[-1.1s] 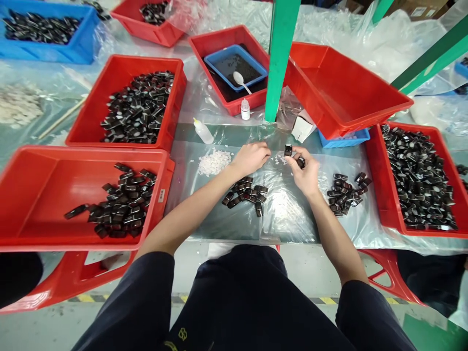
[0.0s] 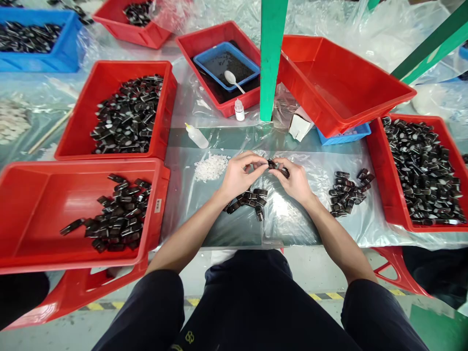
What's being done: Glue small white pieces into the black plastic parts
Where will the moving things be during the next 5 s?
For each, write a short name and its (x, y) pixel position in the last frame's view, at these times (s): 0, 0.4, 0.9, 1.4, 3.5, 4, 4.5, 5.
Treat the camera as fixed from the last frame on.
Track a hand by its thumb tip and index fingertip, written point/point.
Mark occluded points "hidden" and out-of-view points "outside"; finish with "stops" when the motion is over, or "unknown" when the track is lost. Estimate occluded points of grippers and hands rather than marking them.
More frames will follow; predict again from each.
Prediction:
black plastic parts: (272, 164) (271, 166) (267, 166) (277, 184) hidden hidden hidden hidden
left hand: (269, 165)/(268, 166) (266, 169)/(269, 170) (267, 170)/(267, 161) (273, 176)/(273, 171) (265, 165)/(270, 168) (261, 166)/(264, 168) (260, 165)/(264, 166) (257, 164)/(260, 165)
right hand: (267, 169)/(268, 164) (267, 169)/(267, 164) (263, 172)/(266, 168) (269, 157)/(266, 173) (109, 343)/(25, 315) (188, 323)/(165, 313) unknown

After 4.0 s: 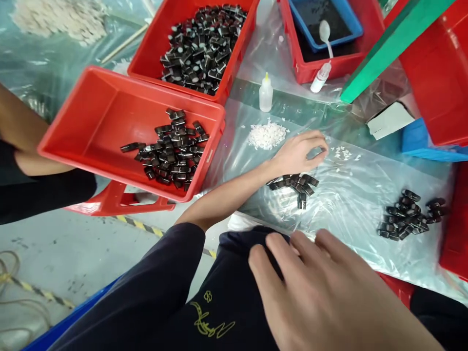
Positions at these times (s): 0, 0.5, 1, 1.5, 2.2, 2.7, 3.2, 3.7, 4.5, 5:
black plastic part: hidden hidden (309, 185) (368, 143) (383, 131) (332, 148) (330, 151) (381, 134) (362, 137) (347, 144)
left hand: (324, 152)/(324, 156) (324, 151)/(325, 154) (321, 148)/(322, 151) (319, 149)/(321, 149) (334, 168)/(331, 171) (331, 142)/(325, 143) (330, 145)/(325, 147) (338, 157)/(336, 158) (353, 138)/(344, 140) (345, 141)/(339, 143)

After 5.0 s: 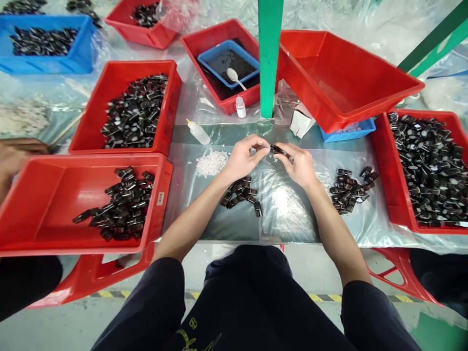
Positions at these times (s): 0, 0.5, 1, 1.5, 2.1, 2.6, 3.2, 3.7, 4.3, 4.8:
black plastic part: (276, 149) (274, 149) (268, 149) (285, 162) (291, 163) (275, 170) (279, 166) (295, 153) (290, 157) (283, 163)
black plastic part: hidden hidden hidden hidden (251, 192) (254, 172) (260, 165) (277, 145) (265, 149) (265, 151)
left hand: (270, 149)/(268, 150) (272, 149)/(267, 145) (271, 149)/(269, 147) (265, 174)/(265, 168) (253, 195)/(253, 193) (255, 174)/(256, 172) (259, 169)/(260, 160) (259, 175)/(263, 177) (266, 147)/(257, 146) (267, 153)/(260, 143)
right hand: (272, 153)/(269, 146) (271, 153)/(267, 147) (267, 154)/(263, 149) (276, 134)/(280, 157) (280, 138)/(283, 154) (252, 176)/(256, 168) (257, 163)/(264, 166) (280, 139)/(285, 151) (272, 148)/(269, 157) (261, 157)/(262, 153)

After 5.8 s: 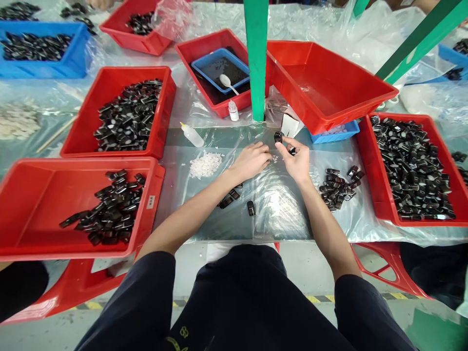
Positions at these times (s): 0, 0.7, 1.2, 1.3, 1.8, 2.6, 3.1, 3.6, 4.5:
black plastic part: (292, 151) (278, 160) (269, 169) (268, 169) (269, 171) (282, 159) (273, 164) stops
black plastic part: (279, 137) (261, 151) (251, 161) (250, 161) (251, 162) (267, 146) (257, 155) stops
left hand: (267, 161)/(269, 163) (250, 153)/(248, 154) (247, 155)/(245, 155) (246, 155)/(245, 156) (248, 159)/(247, 158) (252, 163)/(255, 162) (248, 155)/(248, 154) (250, 157)/(250, 156) (251, 162)/(254, 153)
right hand: (273, 139)/(274, 139) (258, 154)/(259, 151) (247, 165)/(249, 162) (246, 165)/(248, 163) (248, 166)/(250, 162) (263, 151)/(264, 146) (254, 160)/(255, 154) (251, 162)/(253, 157) (249, 160)/(252, 159)

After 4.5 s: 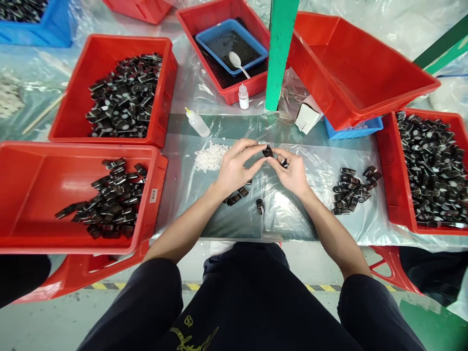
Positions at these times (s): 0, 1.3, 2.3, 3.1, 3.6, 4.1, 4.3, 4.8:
black plastic part: (284, 163) (285, 162) (281, 177) (277, 167) (275, 173) (282, 165) (279, 167) (308, 149)
black plastic part: (268, 151) (268, 151) (276, 167) hidden hidden hidden hidden hidden
black plastic part: hidden hidden (246, 177) (250, 174) (256, 168) (260, 157) (260, 158) (293, 136)
left hand: (264, 158)/(267, 148) (267, 163)/(270, 143) (252, 146)/(253, 148) (249, 177)/(253, 173) (256, 172)/(257, 168) (259, 160)/(258, 155) (260, 161)/(259, 157) (261, 156)/(262, 148)
right hand: (263, 155)/(263, 153) (262, 154)/(262, 155) (266, 147)/(271, 160) (255, 164)/(261, 163) (254, 174)/(255, 168) (260, 162)/(262, 158) (259, 165)/(260, 156) (286, 141)/(288, 136)

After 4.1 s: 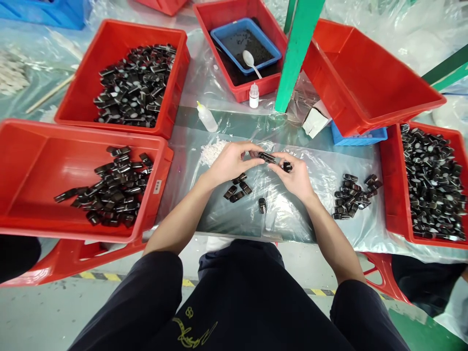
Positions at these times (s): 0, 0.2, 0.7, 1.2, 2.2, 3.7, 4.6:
black plastic part: (287, 167) (284, 168) (314, 153) (321, 149) (312, 152) (287, 170) (287, 170)
black plastic part: (267, 157) (267, 158) (301, 139) (313, 133) (301, 137) (271, 162) (271, 162)
left hand: (266, 160)/(264, 155) (267, 161)/(265, 157) (267, 156)/(269, 148) (282, 156)/(284, 152) (268, 155)/(269, 158) (267, 161)/(260, 162) (271, 160)/(267, 160)
right hand: (266, 162)/(268, 158) (265, 165)/(266, 156) (293, 144)/(295, 139) (304, 136)/(305, 133) (294, 140)/(294, 137) (267, 167)/(264, 160) (266, 166)/(264, 159)

